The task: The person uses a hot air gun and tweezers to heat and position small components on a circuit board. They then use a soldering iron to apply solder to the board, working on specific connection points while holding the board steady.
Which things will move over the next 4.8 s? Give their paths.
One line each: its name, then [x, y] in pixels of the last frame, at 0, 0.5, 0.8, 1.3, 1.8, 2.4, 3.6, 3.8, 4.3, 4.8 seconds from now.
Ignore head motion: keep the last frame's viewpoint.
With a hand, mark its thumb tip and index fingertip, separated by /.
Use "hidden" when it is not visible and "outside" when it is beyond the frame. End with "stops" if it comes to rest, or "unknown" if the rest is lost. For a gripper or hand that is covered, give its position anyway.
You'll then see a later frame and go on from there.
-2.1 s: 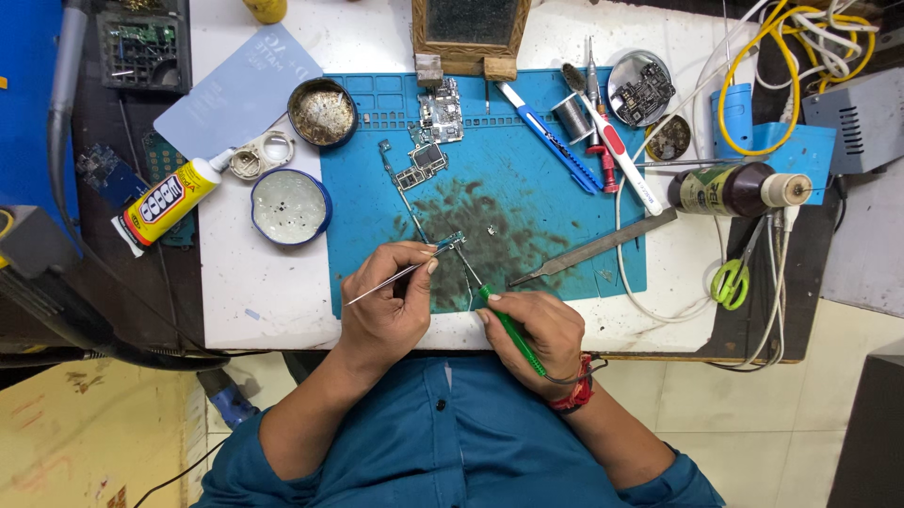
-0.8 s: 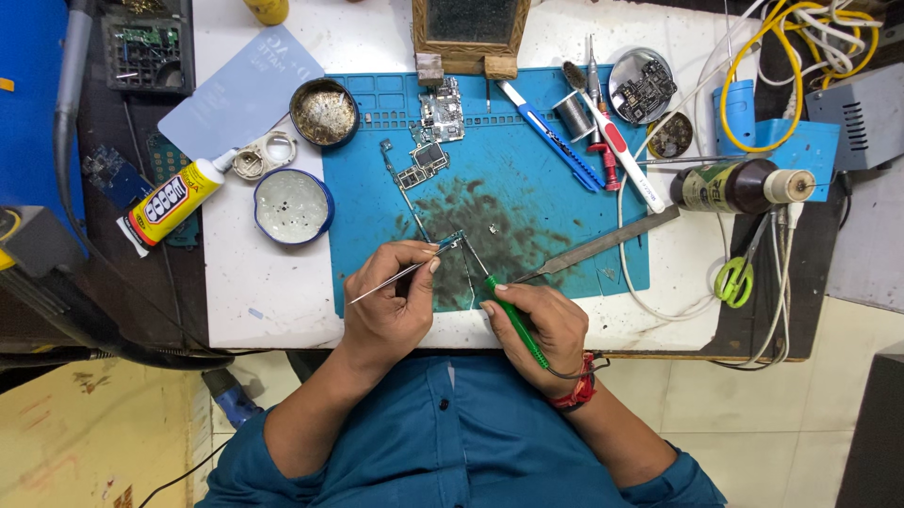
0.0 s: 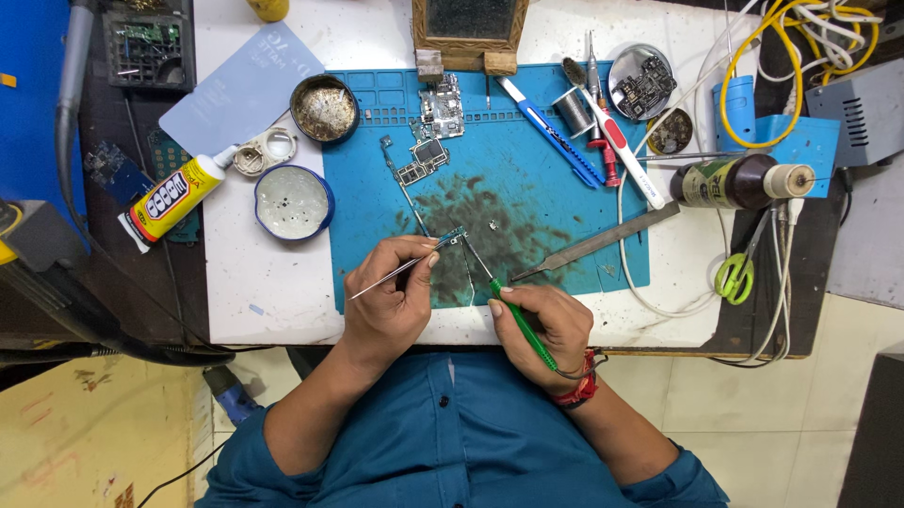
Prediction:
metal tweezers: [397, 271] [397, 271] [396, 271] [396, 270] [396, 271] [396, 271] [386, 274] [345, 284] [272, 342] [299, 326]
green soldering iron: [511, 308] [510, 307] [510, 307] [509, 305] [508, 306] [503, 309] [527, 298] [486, 262] [448, 248] [500, 224]
phone circuit board with long thin arm: [418, 169] [416, 169] [416, 169] [417, 169] [417, 170] [417, 169] [416, 173] [416, 178] [436, 211] [482, 220]
left hand: [435, 253]/[425, 250] [433, 253]/[423, 250] [433, 253]/[426, 250] [433, 254]/[423, 250] [434, 253]/[424, 250] [434, 253]/[424, 250] [427, 258]/[415, 253] [384, 269]/[366, 257] [308, 317]/[280, 314] [337, 301]/[314, 294]
right hand: [497, 302]/[504, 290] [496, 302]/[505, 290] [495, 302]/[504, 290] [494, 303]/[503, 288] [491, 305]/[500, 288] [489, 307]/[498, 294] [501, 293]/[500, 275] [474, 272]/[464, 238] [452, 268]/[423, 233] [480, 224]/[480, 203]

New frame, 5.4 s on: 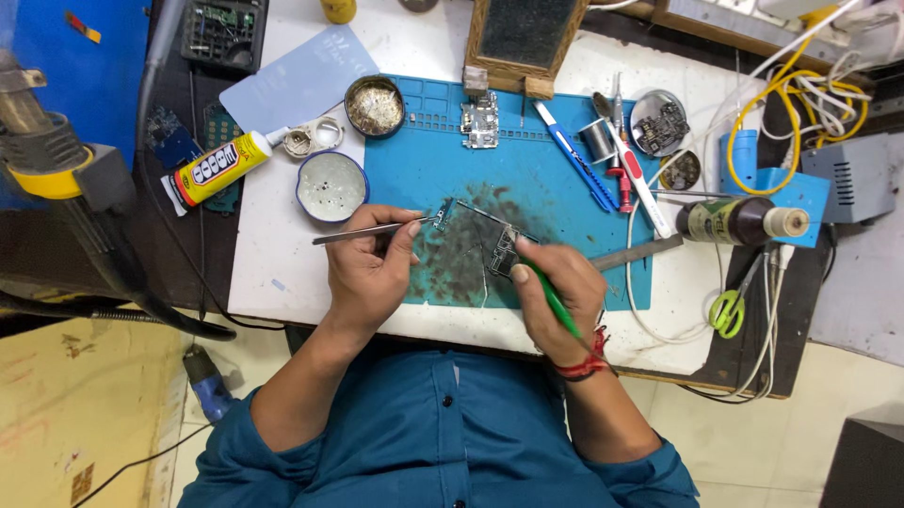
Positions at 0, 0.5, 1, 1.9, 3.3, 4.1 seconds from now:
metal tweezers: [371, 230] [385, 237] stops
green soldering iron: [540, 279] [518, 272] [517, 272] [518, 273] [525, 270] [526, 246]
right hand: [519, 268]/[524, 243] [500, 268]/[508, 261] [501, 268]/[508, 259] [499, 268]/[507, 261] [508, 261]/[515, 253] [487, 263]/[511, 223]

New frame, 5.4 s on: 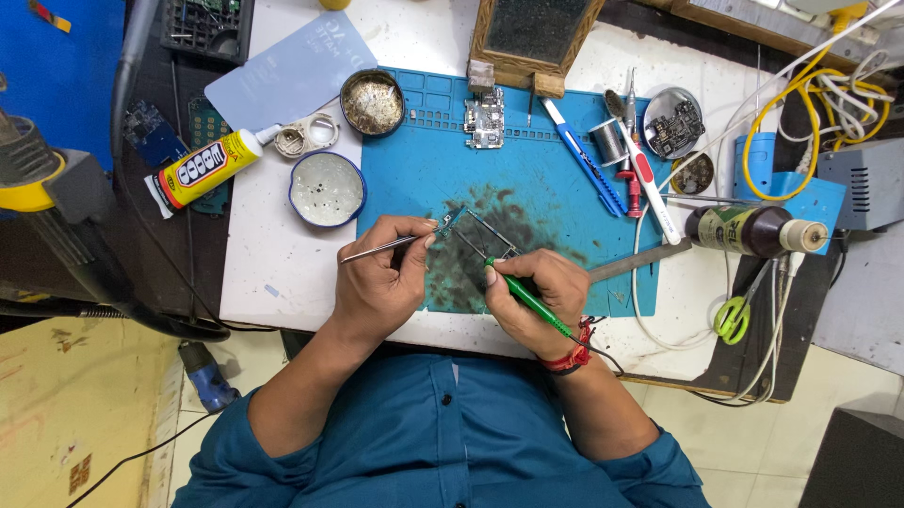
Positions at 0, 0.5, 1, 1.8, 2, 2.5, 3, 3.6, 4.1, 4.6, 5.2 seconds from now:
metal tweezers: [387, 247] [387, 247] [387, 246] [387, 247] [387, 246] [387, 247] [387, 249] [387, 246] [390, 251] [393, 250] [292, 209]
green soldering iron: [511, 282] [512, 282] [511, 283] [508, 283] [510, 284] [509, 285] [518, 284] [538, 265] [555, 265] [543, 266] [543, 270]
blue round tin of white flux: [328, 189] [328, 189] [328, 189] [328, 189] [328, 189] [328, 189] [328, 189] [328, 189] [328, 189] [328, 189] [295, 158]
small folding magnifier loupe: [305, 137] [305, 137] [305, 137] [305, 137] [305, 137] [305, 137] [305, 137] [305, 137] [305, 137] [305, 137] [295, 101]
left hand: [428, 234]/[424, 226] [430, 236]/[424, 227] [428, 233]/[424, 227] [428, 235]/[424, 227] [428, 235]/[424, 227] [428, 235]/[424, 228] [428, 236]/[424, 231] [428, 235]/[420, 224] [432, 236]/[427, 223] [437, 240]/[430, 222] [313, 192]/[342, 205]
right hand: [493, 270]/[501, 267] [493, 271]/[499, 267] [491, 271]/[498, 268] [489, 272]/[498, 270] [491, 273]/[497, 269] [490, 274]/[498, 271] [499, 268]/[507, 267] [523, 251]/[536, 242] [544, 254]/[556, 243] [528, 258]/[542, 245] [526, 262]/[540, 249]

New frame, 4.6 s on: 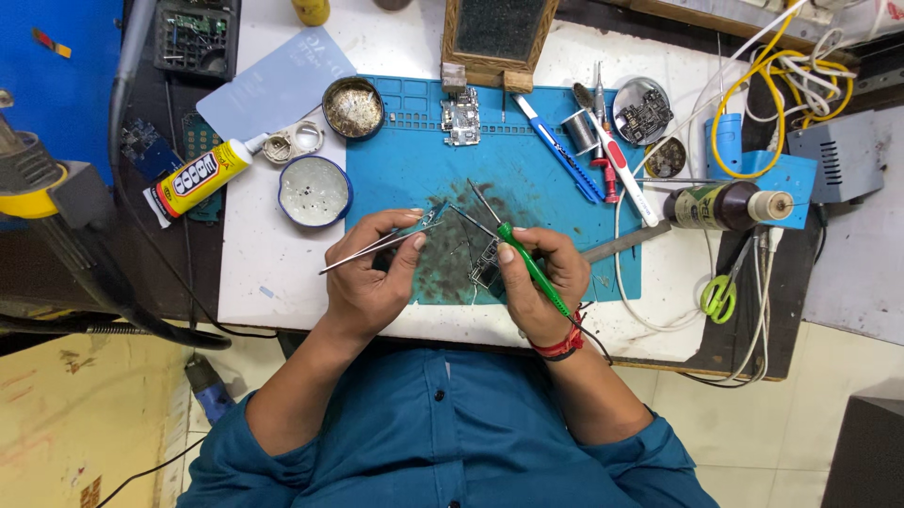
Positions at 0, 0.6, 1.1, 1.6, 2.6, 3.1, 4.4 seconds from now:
metal tweezers: [376, 246] [279, 210] [346, 95] [390, 259] [399, 261] stops
green soldering iron: [521, 254] [521, 258] [536, 262] [512, 263] [518, 282] [513, 280] [509, 282]
small dark round tin of tip cleaner: [353, 107] [353, 107] [364, 104] [445, 240] stops
blue round tin of white flux: [314, 192] [279, 161] stops
small folding magnifier loupe: [292, 144] [277, 109] stops
left hand: [418, 235]/[410, 217] [298, 193]/[327, 205] [386, 130]/[342, 85] [463, 271]/[427, 246] [473, 277]/[412, 265] stops
right hand: [507, 248]/[519, 234] [505, 251]/[517, 238] [521, 254]/[533, 240] [489, 273]/[493, 243] [504, 275]/[512, 269] [496, 273]/[506, 264] [492, 275]/[500, 266]

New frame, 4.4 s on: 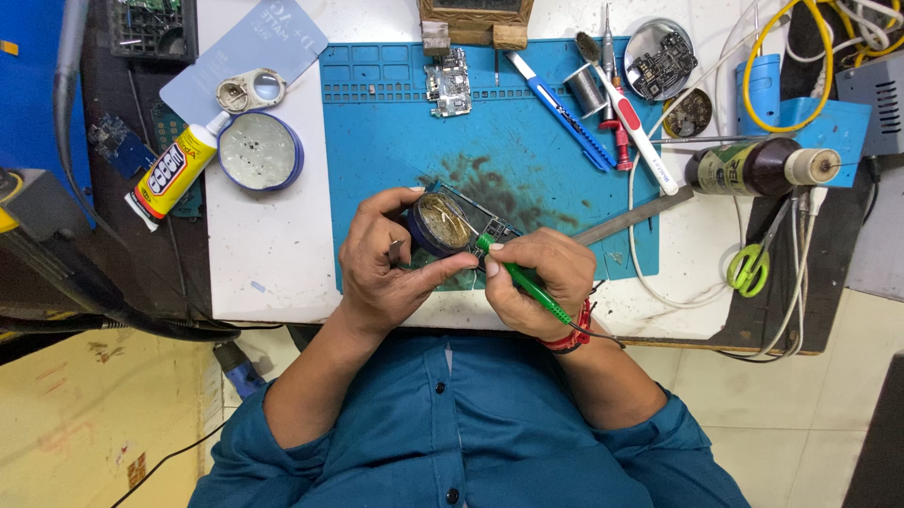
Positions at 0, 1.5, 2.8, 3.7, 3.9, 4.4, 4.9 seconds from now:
metal tweezers: [393, 254] [322, 274] [358, 221] stops
green soldering iron: [510, 267] [546, 238] [496, 254] stops
small dark round tin of tip cleaner: [439, 223] [374, 150] stops
left hand: [472, 267]/[410, 252] [363, 256]/[360, 240] [403, 208]/[403, 201] stops
right hand: [492, 258]/[499, 249] [552, 223]/[546, 201] [475, 243]/[485, 242] stops

